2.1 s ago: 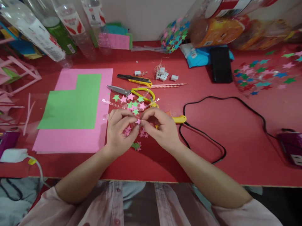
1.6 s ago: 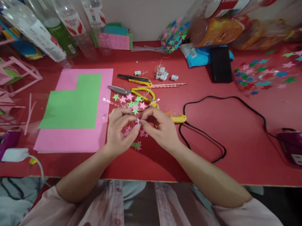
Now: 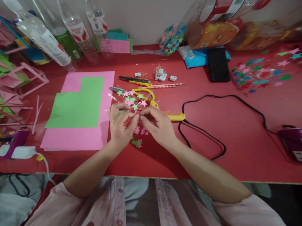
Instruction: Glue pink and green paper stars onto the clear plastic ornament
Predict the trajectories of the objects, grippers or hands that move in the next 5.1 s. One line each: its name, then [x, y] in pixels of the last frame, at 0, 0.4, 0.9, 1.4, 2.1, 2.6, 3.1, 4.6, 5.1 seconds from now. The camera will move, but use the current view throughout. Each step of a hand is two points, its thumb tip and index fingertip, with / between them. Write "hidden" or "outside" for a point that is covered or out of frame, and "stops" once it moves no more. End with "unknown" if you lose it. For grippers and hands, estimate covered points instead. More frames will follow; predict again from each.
left hand: [136, 114]/[135, 120] [137, 114]/[134, 120] [138, 115]/[136, 120] [135, 116]/[137, 119] [127, 116]/[129, 118] [120, 112]/[123, 108] [124, 113]/[129, 109] [114, 107]/[113, 104] [119, 112]/[119, 105]
right hand: [141, 116]/[140, 119] [141, 117]/[141, 120] [141, 116]/[139, 118] [140, 116]/[140, 119] [144, 116]/[136, 113] [144, 117]/[137, 114] [135, 120]/[133, 105] [151, 105]/[149, 107] [138, 112]/[137, 111]

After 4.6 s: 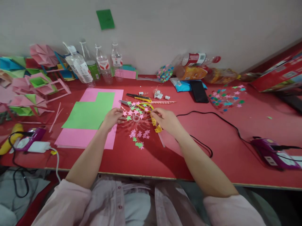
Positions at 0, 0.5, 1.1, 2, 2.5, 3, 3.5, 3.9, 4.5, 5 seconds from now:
clear plastic ornament with pink and green stars: [136, 114] [133, 115] [143, 110] [136, 114] [134, 106] [134, 105] [135, 109] [137, 110] [138, 114] [139, 115]
left hand: [123, 114]/[123, 112] [126, 119]/[127, 113] [125, 113]/[132, 112] unknown
right hand: [152, 114]/[151, 115] [142, 119]/[141, 119] [149, 116]/[148, 116] [149, 116]/[148, 118] [163, 103]/[159, 107] [148, 117]/[145, 116] [147, 119]/[144, 118] [146, 121]/[144, 122] stops

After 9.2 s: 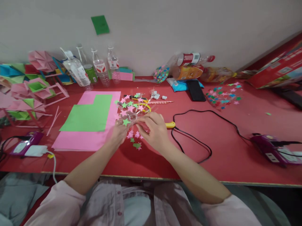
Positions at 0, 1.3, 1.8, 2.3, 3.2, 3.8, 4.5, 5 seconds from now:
right hand: [138, 123]/[137, 123] [140, 122]/[138, 120] [149, 121]/[146, 123] [142, 122]/[138, 124] [140, 123]/[139, 121] [146, 121]/[143, 119] [143, 121]/[140, 120] [139, 122]/[137, 122]

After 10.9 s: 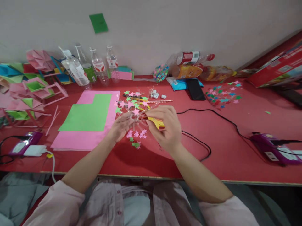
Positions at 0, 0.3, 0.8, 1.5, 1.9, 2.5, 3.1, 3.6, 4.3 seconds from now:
right hand: [148, 119]/[146, 117] [141, 121]/[140, 122] [144, 122]/[142, 118] [145, 125]/[140, 126] [143, 123]/[142, 124] [143, 122]/[142, 122] [145, 123]/[142, 123] [138, 123]/[138, 122] [138, 122]/[139, 122]

